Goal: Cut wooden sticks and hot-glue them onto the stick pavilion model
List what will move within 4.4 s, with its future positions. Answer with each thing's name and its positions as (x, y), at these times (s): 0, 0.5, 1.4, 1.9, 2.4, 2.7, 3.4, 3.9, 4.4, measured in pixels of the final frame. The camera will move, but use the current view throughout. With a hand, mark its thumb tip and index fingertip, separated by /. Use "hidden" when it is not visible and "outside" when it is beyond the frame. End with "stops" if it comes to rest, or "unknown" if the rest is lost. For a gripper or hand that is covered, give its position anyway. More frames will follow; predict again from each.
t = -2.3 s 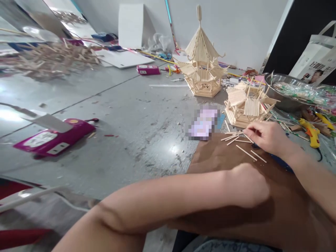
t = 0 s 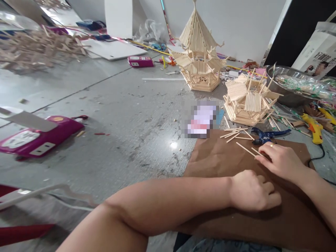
short wooden stick: (246, 149) (254, 155) (261, 143) (259, 152) (266, 147) (263, 120) (242, 105) stops
left hand: (273, 200)/(272, 197) (252, 156)/(249, 156) (255, 148)/(256, 149) (255, 158)/(253, 161) (268, 155)/(263, 162) (265, 130)/(266, 135) (245, 112)/(243, 121) (244, 113)/(240, 122) (244, 113)/(243, 119)
right hand: (258, 156)/(260, 154) (273, 149)/(276, 148) (273, 141)/(271, 137) (269, 145)/(268, 146) (271, 139)/(268, 139) (279, 117)/(277, 118) (273, 122)/(271, 124) (271, 124)/(270, 127) (270, 125)/(269, 127)

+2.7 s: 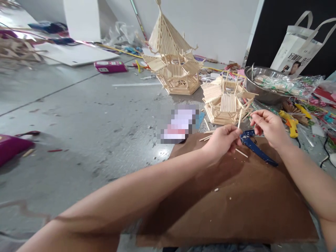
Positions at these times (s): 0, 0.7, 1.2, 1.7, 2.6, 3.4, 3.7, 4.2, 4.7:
short wooden stick: (240, 120) (218, 107) (219, 108) (219, 107) (219, 107) (219, 107) (220, 106) (238, 116) (237, 121)
left hand: (241, 130)/(242, 136) (220, 114)/(218, 123) (221, 115)/(217, 124) (220, 115)/(221, 121) (222, 115)/(221, 121) (222, 115)/(223, 120) (222, 116)/(224, 121) (240, 130)/(245, 128) (234, 126)/(236, 117)
right hand: (252, 116)/(252, 117) (249, 122)/(248, 124) (247, 124)/(247, 126) (246, 125)/(246, 127) (245, 126)/(245, 128) (244, 126)/(245, 128) (245, 126)/(245, 128) (240, 130)/(234, 133) (244, 129)/(247, 136)

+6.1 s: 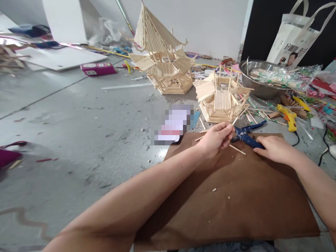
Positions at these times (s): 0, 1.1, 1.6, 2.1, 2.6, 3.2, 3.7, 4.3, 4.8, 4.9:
blue pipe cutter: (248, 137) (267, 121) (285, 114) (251, 132) (248, 135) (248, 135) (247, 135) (248, 135) stops
short wooden stick: (234, 123) (251, 144) (242, 130) (239, 124) (241, 127) (241, 128) (241, 128) (243, 127) (245, 131) (245, 131)
left hand: (234, 125)/(233, 132) (247, 146)/(247, 155) (241, 133)/(240, 143) (239, 128)/(237, 135) (242, 131)/(236, 138) (242, 133)/(237, 136) (237, 133)/(232, 143) (242, 132)/(238, 141) (243, 135)/(238, 145) (244, 135)/(239, 146)
right hand: (256, 148)/(259, 147) (273, 136)/(254, 124) (277, 130)/(265, 123) (252, 146)/(253, 128) (251, 148)/(251, 132) (255, 148)/(251, 135) (253, 148)/(250, 136) (254, 150)/(250, 133) stops

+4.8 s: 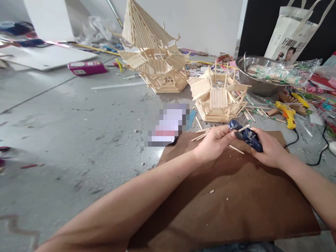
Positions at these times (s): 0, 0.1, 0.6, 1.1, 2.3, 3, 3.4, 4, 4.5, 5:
blue pipe cutter: (248, 136) (247, 136) (247, 136) (246, 134) (248, 135) (246, 135) (247, 133) (247, 135) (254, 142) (253, 147)
short wooden stick: (242, 130) (242, 130) (241, 129) (240, 126) (242, 128) (241, 126) (241, 126) (241, 130) (236, 132) (236, 135)
left hand: (240, 134)/(235, 145) (241, 135)/(236, 145) (241, 133)/(235, 145) (237, 131)/(237, 137) (239, 134)/(234, 142) (239, 133)/(235, 140) (240, 132)/(233, 139) (240, 135)/(234, 143) (235, 135)/(232, 140) (233, 140)/(230, 142)
right hand: (254, 148)/(247, 131) (253, 148)/(248, 131) (253, 148)/(249, 135) (252, 148)/(249, 132) (253, 148)/(249, 132) (253, 149)/(249, 137) (255, 149)/(247, 129) (256, 147)/(248, 129) (257, 154)/(258, 156) (256, 157)/(260, 161)

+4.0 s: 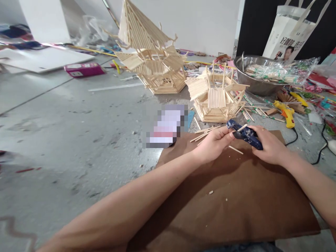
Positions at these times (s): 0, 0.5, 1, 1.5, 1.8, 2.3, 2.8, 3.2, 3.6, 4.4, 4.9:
blue pipe cutter: (246, 134) (253, 142) (252, 146) (260, 141) (252, 128) (248, 136) (248, 136) (248, 136) (248, 136) (258, 126) (255, 129)
short wooden stick: (240, 130) (235, 132) (235, 135) (231, 132) (226, 128) (208, 101) (207, 101) (207, 100) (207, 100) (226, 112) (238, 130)
left hand: (239, 135)/(233, 143) (234, 135)/(231, 140) (233, 140)/(230, 142) (231, 133)/(229, 141) (230, 123)/(230, 129) (208, 109)/(211, 113) (205, 105)/(207, 116) (209, 108)/(207, 111) (208, 107)/(209, 113) (222, 120)/(221, 126) (234, 134)/(229, 143)
right hand: (255, 147)/(247, 129) (256, 154)/(257, 156) (255, 157)/(260, 161) (259, 152)/(260, 153) (254, 139)/(260, 125) (250, 145)/(256, 129) (249, 145)/(257, 129) (249, 144)/(257, 128) (250, 144)/(257, 128) (257, 138)/(262, 123) (257, 144)/(256, 128)

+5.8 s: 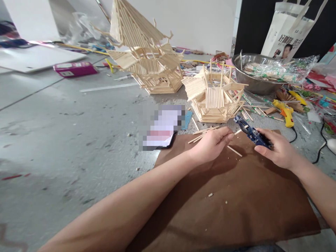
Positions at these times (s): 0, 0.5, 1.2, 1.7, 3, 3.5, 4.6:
blue pipe cutter: (253, 133) (254, 134) (268, 128) (267, 132) (251, 139) (249, 140) (248, 140)
short wooden stick: (236, 133) (238, 133) (234, 138) (241, 147) (237, 138) (237, 140) (234, 139)
left hand: (233, 136)/(226, 145) (234, 136)/(228, 146) (242, 142)/(235, 141) (246, 150)/(243, 151) (234, 140)/(232, 146) (236, 143)/(241, 142) (236, 141)/(242, 145)
right hand: (255, 148)/(253, 131) (256, 147)/(253, 133) (260, 141)/(261, 138) (252, 147)/(252, 146) (257, 149)/(251, 131) (254, 149)/(248, 134) (255, 149)/(250, 135)

